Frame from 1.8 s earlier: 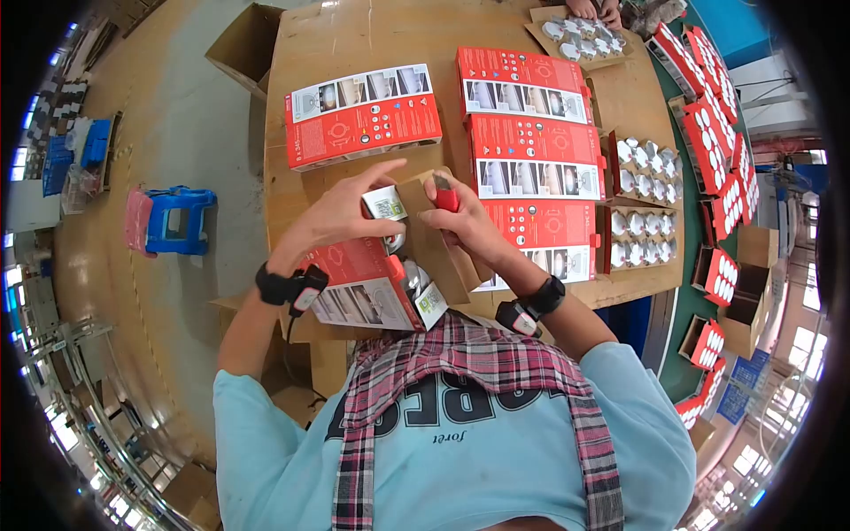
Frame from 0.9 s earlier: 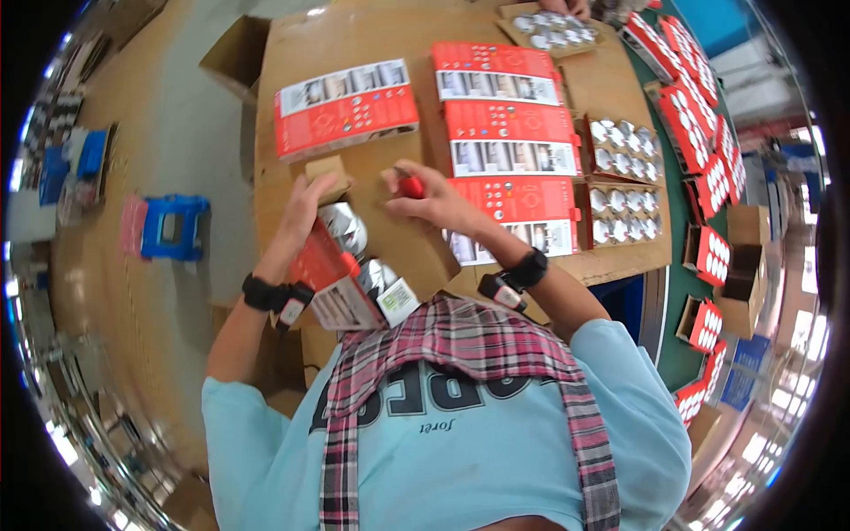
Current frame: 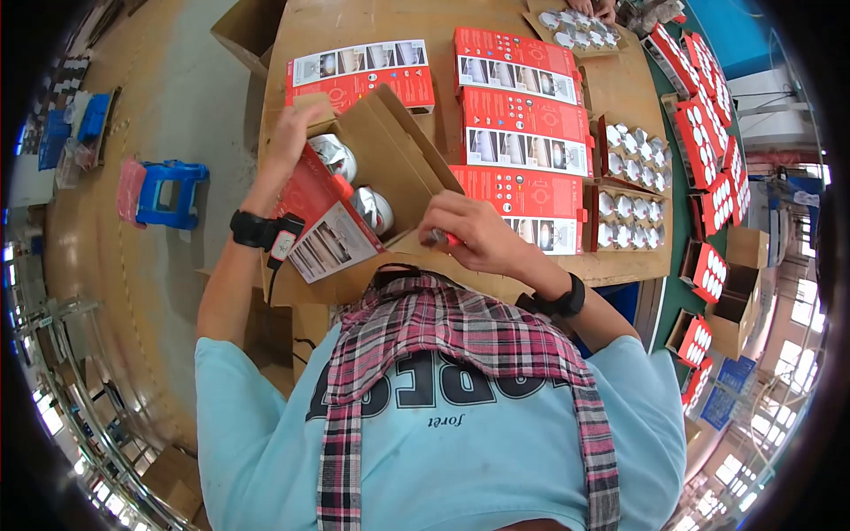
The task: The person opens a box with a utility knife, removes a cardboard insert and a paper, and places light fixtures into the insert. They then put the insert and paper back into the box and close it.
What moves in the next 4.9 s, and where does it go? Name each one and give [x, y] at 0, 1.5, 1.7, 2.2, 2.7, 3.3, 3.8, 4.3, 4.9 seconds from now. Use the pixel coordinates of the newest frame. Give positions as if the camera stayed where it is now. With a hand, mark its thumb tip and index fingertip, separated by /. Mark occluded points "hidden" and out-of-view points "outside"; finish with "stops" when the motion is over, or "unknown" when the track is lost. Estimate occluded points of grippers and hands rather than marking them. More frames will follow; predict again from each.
red product box: [329, 219] [341, 242] [341, 237] [334, 221] [321, 243] [312, 244] [290, 266] [279, 279] [305, 272]
red utility knife: [445, 239] [512, 80] [499, 76] [476, 97] [408, 208] [407, 196] [573, 164] [535, 133] [481, 179]
cardboard insert tray with lights: [356, 186] [435, 129] [436, 123] [410, 134] [407, 161] [410, 154] [357, 150] [339, 162] [371, 154]
white instruction paper: hidden [429, 112] [370, 210] [370, 210] [370, 210] [391, 209] [550, 175] [521, 157] [464, 200]
left hand: [310, 106]/[321, 109] [343, 118]/[341, 141] [335, 122]/[337, 141] [325, 131]/[318, 162] [338, 158]/[339, 149] [335, 150]/[336, 142] [295, 150]/[301, 159] [296, 163]/[306, 173] [304, 154]/[310, 164]
right hand: [442, 240]/[427, 232] [495, 85]/[509, 89] [481, 81]/[495, 83] [463, 101]/[468, 103] [404, 219]/[409, 218] [406, 219]/[400, 202] [565, 166]/[572, 157] [525, 136]/[529, 134] [476, 182]/[479, 173]

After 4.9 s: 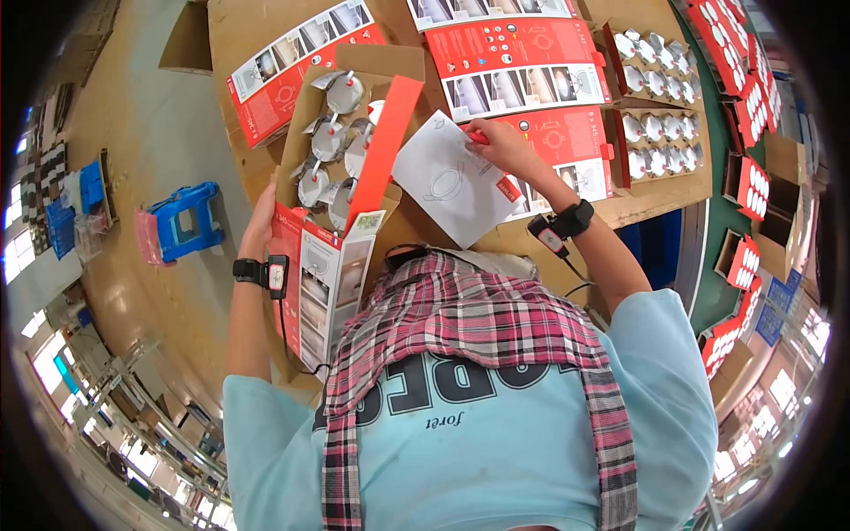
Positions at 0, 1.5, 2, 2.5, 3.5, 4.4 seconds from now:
red product box: [319, 285] [336, 277] [317, 281] [305, 288] [294, 306] [305, 286]
red utility knife: [475, 137] [504, 42] [510, 52] [532, 74] [592, 149] [313, 225]
cardboard insert tray with lights: [348, 139] [408, 80] [417, 90] [409, 119] [357, 178] [357, 178]
white instruction paper: [454, 179] [495, 187] [495, 187] [495, 187] [524, 222] [254, 259]
left hand: [275, 172]/[289, 174] [285, 163]/[296, 184] [289, 171]/[292, 176] [278, 205]/[278, 183] [215, 231]/[219, 216] [195, 230]/[216, 208]
right hand: [470, 142]/[471, 130] [480, 37]/[483, 38] [483, 43]/[484, 54] [468, 119]/[473, 129] [564, 159]/[561, 132] [301, 249]/[308, 220]

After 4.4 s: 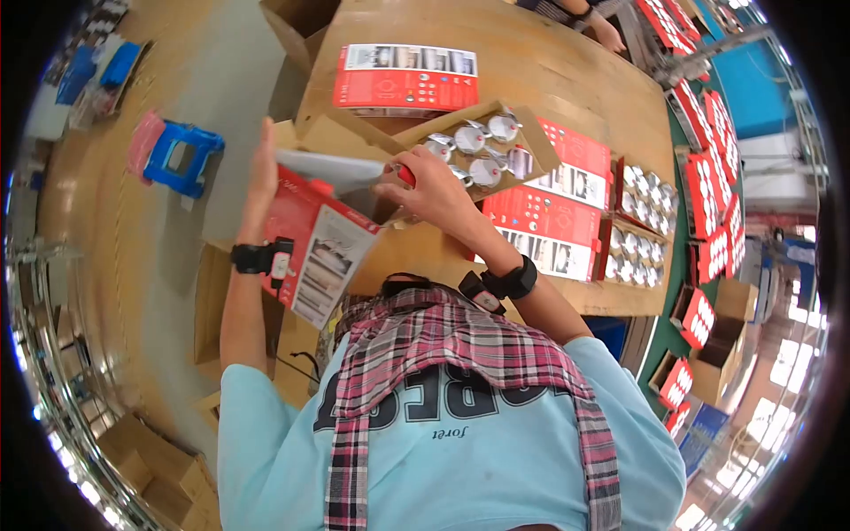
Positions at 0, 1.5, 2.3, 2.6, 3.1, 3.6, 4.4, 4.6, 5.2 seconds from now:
red product box: [316, 246] [332, 255] [339, 234] [339, 221] [326, 216] [340, 229] [394, 203] stops
red utility knife: [404, 174] [499, 191] [551, 181] [548, 186] [544, 198] [541, 190] [539, 190] [542, 184] [550, 168]
cardboard insert tray with lights: [475, 150] [483, 157] [505, 155] [504, 155] [498, 151] [517, 152] [515, 146] [516, 145] [532, 134]
left hand: [263, 125]/[279, 128] [355, 162]/[343, 164] [373, 161]/[368, 160] [399, 151]/[389, 167] [349, 161]/[337, 167] [357, 159]/[341, 165] [473, 114]/[475, 125] [482, 124]/[472, 132] [477, 109]/[479, 117]
right hand: [383, 187]/[398, 170] [494, 176]/[489, 189] [550, 156]/[544, 171] [551, 159]/[543, 174] [543, 164]/[534, 178] [550, 159]/[540, 174] [548, 158]/[540, 174] [552, 158]/[538, 170] [576, 141]/[546, 147]

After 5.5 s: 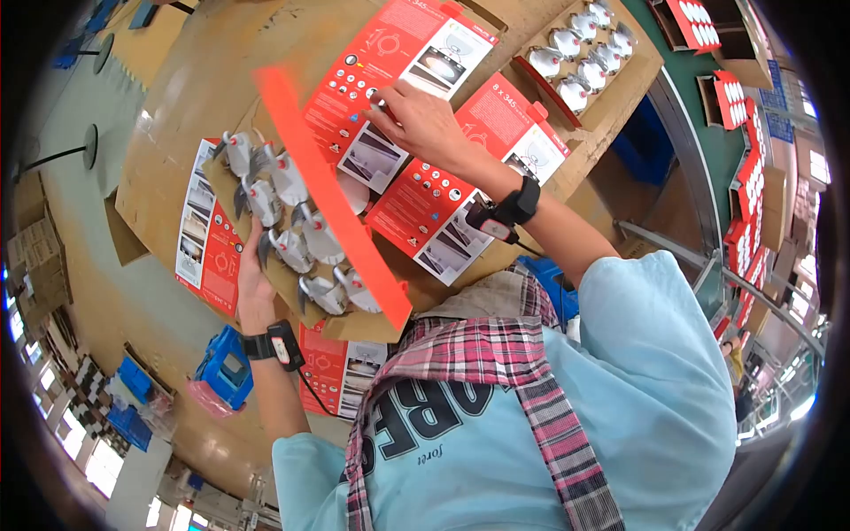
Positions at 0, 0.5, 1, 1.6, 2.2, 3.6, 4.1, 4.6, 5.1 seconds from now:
red utility knife: [380, 104] [433, 123] [409, 118] stops
cardboard insert tray with lights: [305, 219] [276, 255] [279, 285] [294, 281] [303, 273] [310, 265] [302, 265] [302, 269] [295, 281]
round white light fixture: [352, 194] [352, 194] [317, 202] [280, 185] [266, 193] [278, 183] [264, 192] [266, 189] [259, 205]
left hand: [255, 219]/[273, 206] [227, 274]/[245, 259] [236, 305]/[252, 287] [242, 299]/[253, 282] [257, 291]/[263, 273] [260, 293]/[262, 277] [256, 296]/[265, 284] stops
right hand: [371, 117]/[383, 105] [373, 158]/[357, 130] [332, 205]/[320, 190] [297, 163]/[281, 166] [298, 183]/[289, 177] [316, 162]/[294, 157] [305, 137]/[289, 155] [302, 167]/[279, 159] [283, 144]/[272, 167]

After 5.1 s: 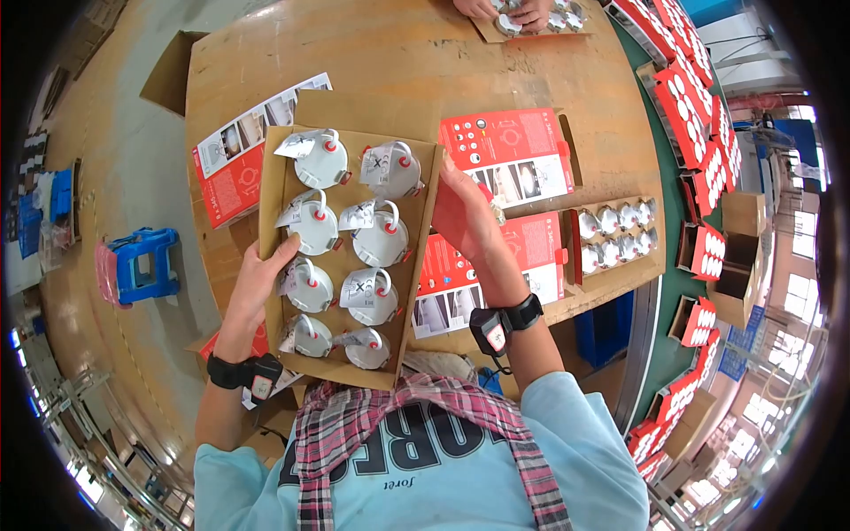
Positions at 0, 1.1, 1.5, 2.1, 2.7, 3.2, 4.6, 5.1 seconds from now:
cardboard insert tray with lights: [348, 246] [345, 245] [339, 241] [311, 185] [318, 177] [312, 170] stops
round white light fixture: [392, 170] [388, 168] [368, 172] [333, 110] [336, 109] [325, 107] stops
left hand: [296, 236]/[297, 232] [293, 240]/[293, 232] [304, 230]/[306, 230] [277, 171]/[282, 171] [267, 160]/[241, 151] [309, 108]/[292, 74] [307, 131]/[303, 91] [301, 131]/[297, 89]
right hand: [454, 152]/[410, 153] [434, 174]/[403, 163] [386, 177]/[382, 169] [345, 106]/[341, 111] [354, 103]/[358, 110] [353, 103]/[352, 106] [359, 119]/[350, 110] [356, 120]/[349, 111]

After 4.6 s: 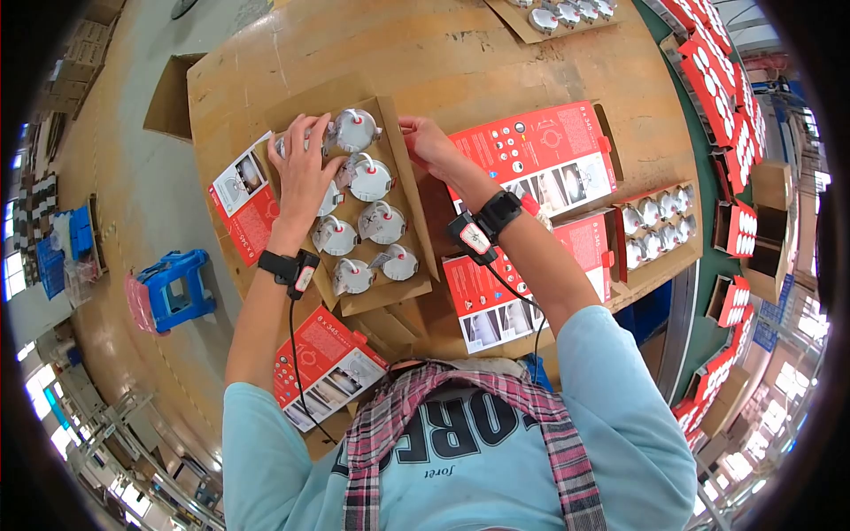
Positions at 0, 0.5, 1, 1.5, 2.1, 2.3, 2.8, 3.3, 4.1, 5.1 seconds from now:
cardboard insert tray with lights: [352, 202] [352, 197] [350, 199] [349, 202] [349, 203] [348, 202] [342, 202] [336, 197] stops
left hand: [338, 158]/[328, 117] [332, 158]/[320, 116] [333, 159]/[321, 114] [333, 159]/[316, 112] [333, 158]/[319, 111] [335, 158]/[320, 111] [272, 107]/[265, 91] [283, 119]/[298, 126] [278, 118]/[297, 127] [263, 174]/[280, 161]
right hand: [391, 136]/[379, 126] [388, 137]/[379, 128] [375, 112]/[373, 121] [366, 117]/[371, 125] [376, 110]/[379, 121] [372, 115]/[375, 127] [376, 114]/[371, 125] [376, 116]/[372, 124] [371, 119]/[382, 127] [377, 116]/[375, 128]

